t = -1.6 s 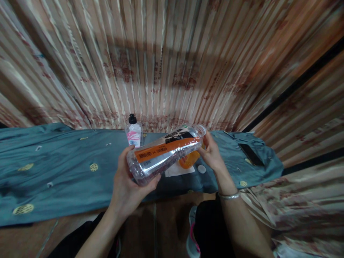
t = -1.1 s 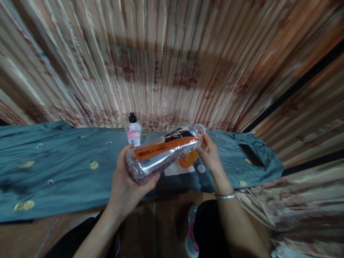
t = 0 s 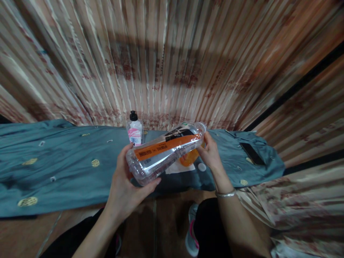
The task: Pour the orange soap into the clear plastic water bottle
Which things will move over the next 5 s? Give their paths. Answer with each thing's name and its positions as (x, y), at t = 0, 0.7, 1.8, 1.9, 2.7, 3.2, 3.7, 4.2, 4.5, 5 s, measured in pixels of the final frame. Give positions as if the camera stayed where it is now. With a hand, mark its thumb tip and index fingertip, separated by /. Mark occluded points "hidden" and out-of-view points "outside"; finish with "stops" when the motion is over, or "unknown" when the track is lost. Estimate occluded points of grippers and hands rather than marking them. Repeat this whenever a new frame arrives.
right hand: (191, 142)/(193, 132) (185, 145)/(197, 127) (183, 152)/(193, 139) (183, 152)/(193, 139) (183, 152)/(193, 141) stops

